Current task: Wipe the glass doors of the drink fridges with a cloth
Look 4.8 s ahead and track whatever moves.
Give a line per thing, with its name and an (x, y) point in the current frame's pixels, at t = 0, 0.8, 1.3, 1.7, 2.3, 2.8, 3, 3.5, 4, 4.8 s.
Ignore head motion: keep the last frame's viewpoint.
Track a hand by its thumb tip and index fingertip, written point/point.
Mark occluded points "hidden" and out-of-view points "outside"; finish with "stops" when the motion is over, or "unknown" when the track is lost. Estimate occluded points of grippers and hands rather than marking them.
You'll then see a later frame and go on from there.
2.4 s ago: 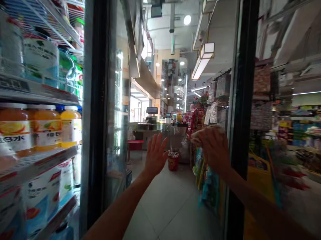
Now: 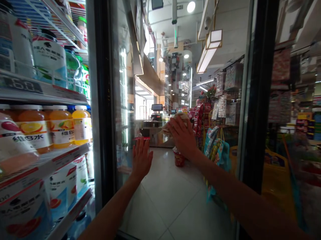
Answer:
beige cleaning cloth: (177, 123) (179, 129) (169, 125) (178, 138) (132, 138) (173, 139) (150, 131) (128, 132) (153, 121) (125, 116)
left hand: (151, 152)/(149, 140) (186, 141)/(178, 128) (174, 136)/(174, 124) (174, 146)/(179, 137) (143, 143)/(136, 134) (170, 148)/(175, 139) (154, 139)/(153, 131) (139, 135)/(134, 128) (160, 131)/(161, 122) (134, 116)/(130, 108)
right hand: (172, 142)/(167, 132) (195, 142)/(192, 130) (200, 140)/(196, 127) (193, 131)/(189, 120) (197, 139)/(194, 126) (193, 140)/(191, 128) (195, 141)/(192, 130) (192, 142)/(188, 129) (192, 133)/(190, 119) (199, 125)/(198, 110)

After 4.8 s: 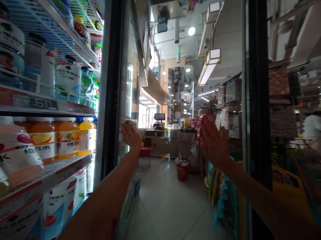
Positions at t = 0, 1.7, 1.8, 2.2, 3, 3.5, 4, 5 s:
beige cleaning cloth: (128, 127) hidden hidden (153, 129) (173, 156) (156, 161) (132, 176) (155, 158)
right hand: (201, 139)/(200, 124) (209, 136)/(210, 120) (206, 137)/(205, 122) (200, 145)/(198, 131) (200, 164)/(196, 150) (192, 181)/(187, 166) (186, 190)/(179, 176) (205, 186)/(199, 169)

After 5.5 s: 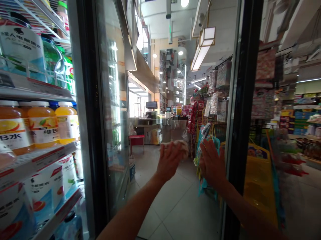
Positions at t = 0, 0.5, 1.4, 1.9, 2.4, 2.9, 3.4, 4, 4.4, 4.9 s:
beige cleaning cloth: (177, 147) (162, 134) (165, 115) (123, 106) (107, 107) (169, 93) (153, 79) (198, 118) (193, 145) (176, 139)
left hand: (173, 155)/(178, 147) (168, 146)/(171, 137) (161, 122)/(165, 113) (133, 114)/(132, 105) (117, 106)/(113, 100) (165, 99)/(170, 89) (163, 91)/(165, 80) (193, 122)/(202, 117) (190, 149)/(199, 146) (179, 159)/(186, 154)
right hand: (202, 157)/(201, 143) (202, 156)/(202, 142) (190, 129)/(190, 114) (179, 119)/(177, 104) (183, 114)/(181, 98) (192, 104)/(194, 87) (203, 99)/(206, 83) (216, 110)/(224, 91) (210, 134)/(212, 118) (204, 152)/(202, 138)

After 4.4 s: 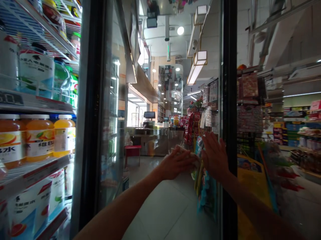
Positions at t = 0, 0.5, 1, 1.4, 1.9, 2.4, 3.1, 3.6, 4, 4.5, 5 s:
beige cleaning cloth: (188, 159) (172, 152) (164, 169) (151, 176) (109, 175) (114, 159) (123, 129) (141, 123) (141, 130) (155, 125) (116, 116)
left hand: (185, 163)/(193, 160) (175, 173)/(181, 168) (157, 174)/(164, 168) (149, 179)/(155, 172) (121, 176)/(116, 166) (122, 162)/(119, 153) (128, 134)/(127, 126) (146, 132)/(149, 124) (148, 143)/(153, 134) (152, 133)/(156, 126) (122, 121)/(122, 114)
right hand: (203, 149)/(203, 134) (198, 166)/(195, 153) (180, 172)/(175, 159) (168, 175)/(162, 162) (164, 176)/(158, 164) (167, 171)/(162, 158) (173, 153)/(170, 140) (176, 146)/(173, 132) (181, 145)/(180, 131) (175, 141)/(173, 128) (175, 138)/(173, 124)

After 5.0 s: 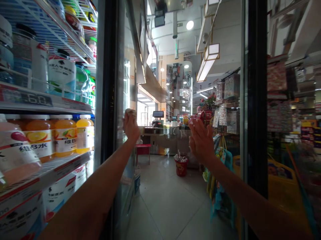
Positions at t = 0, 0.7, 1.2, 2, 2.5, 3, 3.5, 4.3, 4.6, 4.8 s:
beige cleaning cloth: (130, 116) (166, 113) (175, 114) (190, 141) (198, 134) (192, 155) (197, 170) (205, 148) (220, 159) (216, 165)
left hand: (136, 120)/(135, 113) (163, 121)/(167, 112) (179, 125)/(185, 116) (193, 157)/(200, 149) (174, 163)/(168, 150) (166, 176)/(161, 163) (169, 180)/(163, 166) (171, 176)/(168, 160) stops
right hand: (191, 138)/(189, 124) (198, 134)/(197, 119) (209, 134)/(211, 118) (216, 154)/(214, 139) (188, 148)/(187, 137) (193, 170)/(185, 161) (200, 179)/(190, 171) (201, 172)/(195, 160) (215, 175)/(208, 163) (214, 176)/(207, 164)

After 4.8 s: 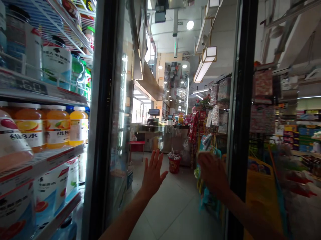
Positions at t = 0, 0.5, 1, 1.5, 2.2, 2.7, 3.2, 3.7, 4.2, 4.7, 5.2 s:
beige cleaning cloth: (206, 159) (184, 167) (177, 155) (163, 191) (170, 155) (175, 138) (181, 133) (184, 139) (188, 138) (192, 147) (220, 142)
left hand: (165, 168)/(162, 153) (164, 169)/(163, 154) (150, 176)/(149, 162) (145, 182)/(146, 168) (153, 168)/(149, 153) (152, 160)/(147, 145) (155, 154)/(150, 140) (162, 158)/(159, 143) (165, 158)/(163, 143) unknown
right hand: (203, 169)/(197, 157) (188, 173)/(179, 167) (174, 177)/(168, 168) (164, 192)/(157, 185) (171, 162)/(164, 156) (170, 153)/(164, 146) (177, 147)/(171, 139) (183, 150)/(176, 141) (184, 152)/(179, 142) (194, 156)/(188, 146) (204, 158)/(202, 145)

